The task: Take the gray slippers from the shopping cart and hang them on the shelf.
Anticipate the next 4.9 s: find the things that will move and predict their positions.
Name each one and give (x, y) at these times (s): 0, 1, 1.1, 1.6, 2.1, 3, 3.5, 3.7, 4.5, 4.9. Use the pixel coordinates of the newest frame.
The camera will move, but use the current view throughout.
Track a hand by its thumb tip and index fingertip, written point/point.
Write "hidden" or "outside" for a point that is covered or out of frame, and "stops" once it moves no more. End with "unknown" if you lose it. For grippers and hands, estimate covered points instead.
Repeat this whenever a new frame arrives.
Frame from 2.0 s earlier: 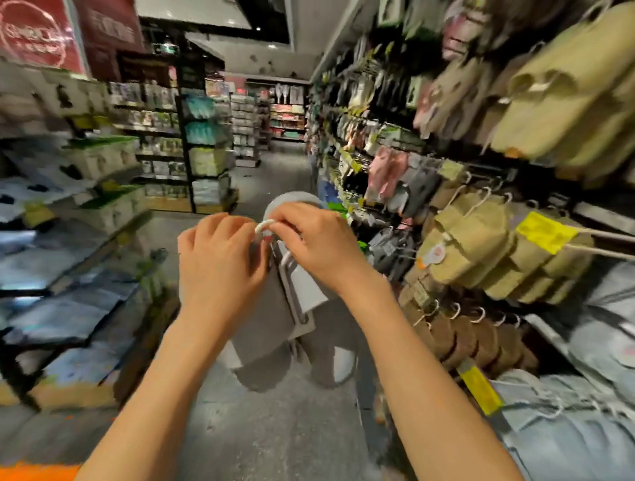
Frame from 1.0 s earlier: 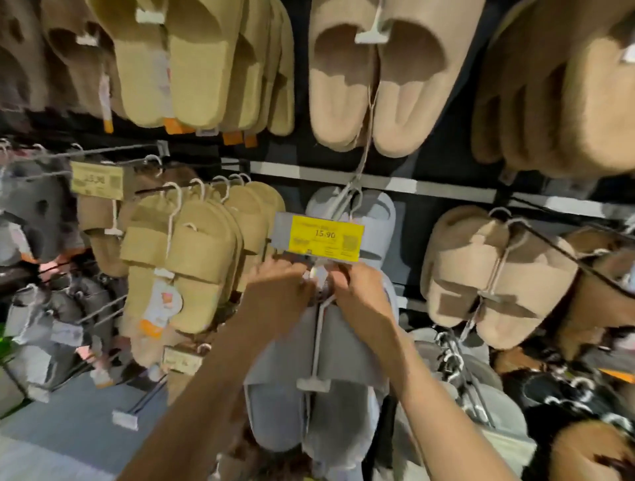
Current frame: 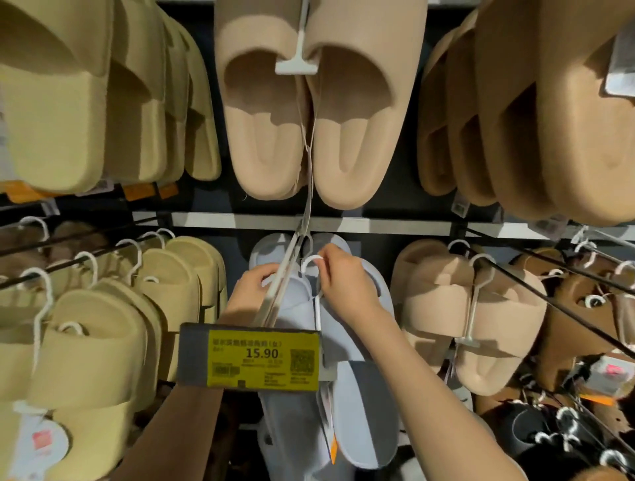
gray slippers on a hanger: (325, 362) (300, 318) (306, 321) (290, 305) stops
left hand: (282, 284)/(290, 271) (267, 258)/(276, 239) (274, 255)/(277, 237) (391, 450)/(392, 417) unknown
right hand: (320, 254)/(320, 260) (311, 248)/(307, 252) (315, 250)/(316, 251) (458, 451)/(480, 426) unknown

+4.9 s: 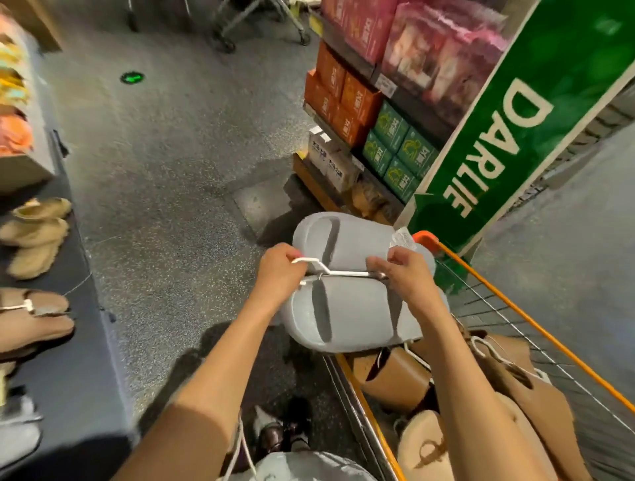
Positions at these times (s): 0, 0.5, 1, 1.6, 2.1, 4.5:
gray slippers on a hanger: (352, 283) (0, 345) hidden hidden hidden hidden
left hand: (304, 264)/(310, 269) outside unknown
right hand: (366, 258)/(385, 269) (73, 283)/(95, 293) unknown

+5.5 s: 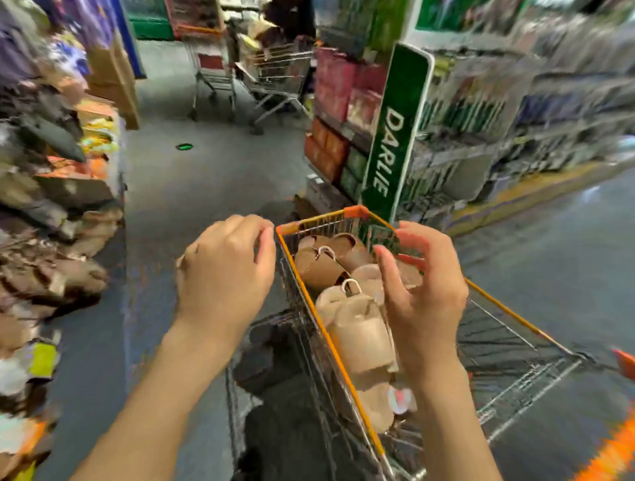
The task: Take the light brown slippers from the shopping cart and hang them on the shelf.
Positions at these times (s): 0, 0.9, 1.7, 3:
light brown slippers on a hanger: (362, 322) (368, 327) (354, 268) outside
left hand: (263, 232)/(265, 236) (355, 289)/(356, 276) (324, 211)/(333, 199) outside
right hand: (385, 245)/(398, 231) (388, 299)/(387, 285) (359, 210)/(355, 207) outside

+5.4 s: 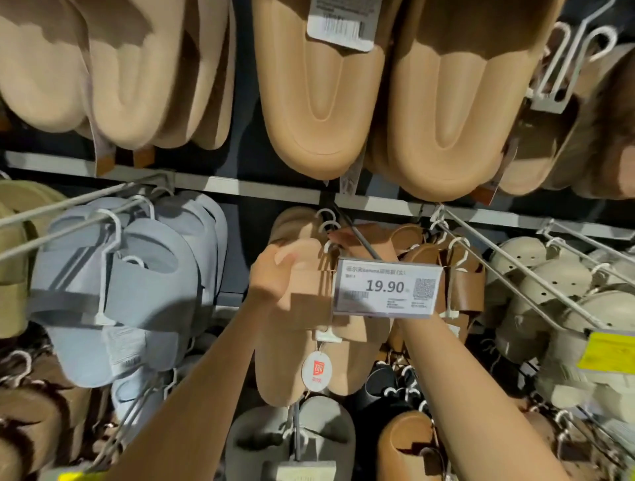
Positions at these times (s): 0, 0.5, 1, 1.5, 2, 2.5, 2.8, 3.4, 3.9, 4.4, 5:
light brown slippers on a hanger: (319, 322) (327, 306) stops
left hand: (290, 251)/(285, 251) (343, 318)/(331, 327) outside unknown

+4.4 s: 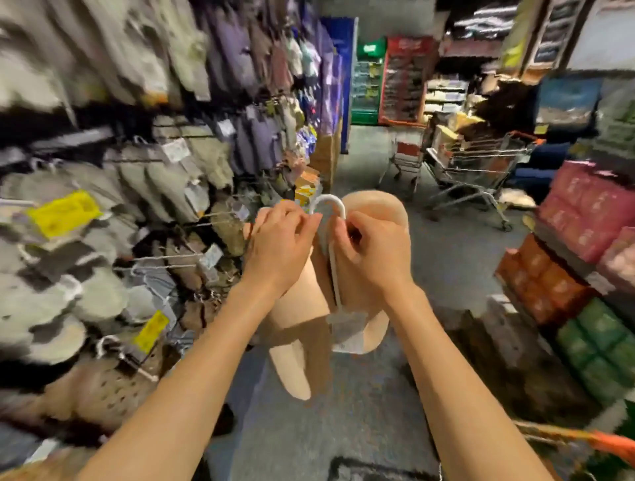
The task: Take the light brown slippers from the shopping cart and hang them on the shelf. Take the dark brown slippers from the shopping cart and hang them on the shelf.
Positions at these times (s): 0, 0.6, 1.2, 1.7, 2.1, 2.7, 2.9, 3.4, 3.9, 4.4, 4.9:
light brown slippers on a hanger: (332, 298) outside hidden hidden hidden hidden hidden hidden hidden hidden hidden
left hand: (318, 214)/(307, 225) outside unknown
right hand: (339, 216)/(346, 243) outside unknown

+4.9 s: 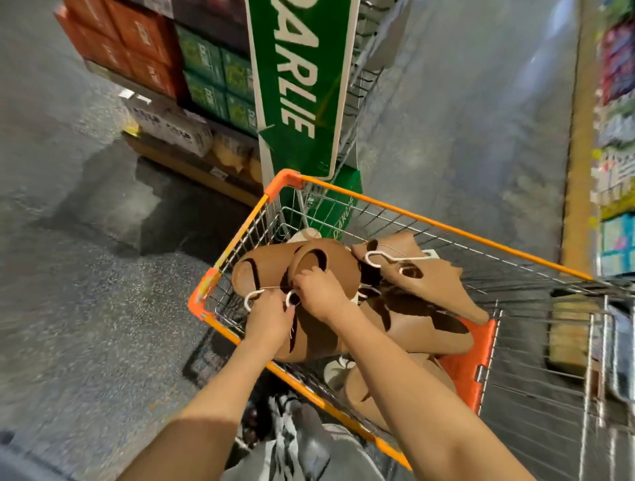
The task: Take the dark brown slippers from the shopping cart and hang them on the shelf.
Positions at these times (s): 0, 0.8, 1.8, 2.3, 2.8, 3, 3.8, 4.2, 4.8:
dark brown slippers on a hanger: (313, 298) (281, 289) hidden hidden hidden hidden hidden hidden hidden
left hand: (291, 302)/(287, 306) (235, 268)/(238, 273) unknown
right hand: (302, 286)/(298, 283) (245, 272)/(247, 266) unknown

